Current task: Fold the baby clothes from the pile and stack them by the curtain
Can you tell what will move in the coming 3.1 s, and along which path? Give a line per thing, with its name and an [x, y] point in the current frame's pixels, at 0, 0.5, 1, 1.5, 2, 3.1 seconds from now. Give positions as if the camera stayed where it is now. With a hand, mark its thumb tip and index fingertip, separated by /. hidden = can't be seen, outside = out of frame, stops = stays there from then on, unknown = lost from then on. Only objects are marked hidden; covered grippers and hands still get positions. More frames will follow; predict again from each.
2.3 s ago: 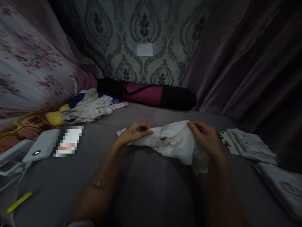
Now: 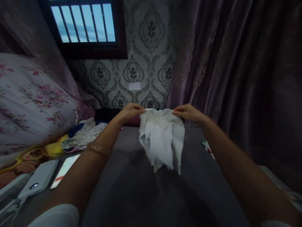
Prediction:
white baby shirt with bear print: [161, 137] [162, 129] [161, 129] [168, 126] [180, 131] [160, 193]
right hand: [173, 114]/[172, 116] [173, 114]/[172, 116] [176, 108]/[175, 110] [183, 102]/[181, 101] [198, 99]/[194, 94] unknown

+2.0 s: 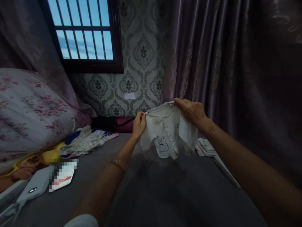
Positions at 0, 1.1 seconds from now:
white baby shirt with bear print: [166, 130] [153, 187]
left hand: [145, 115]/[147, 116] [141, 150]/[141, 152]

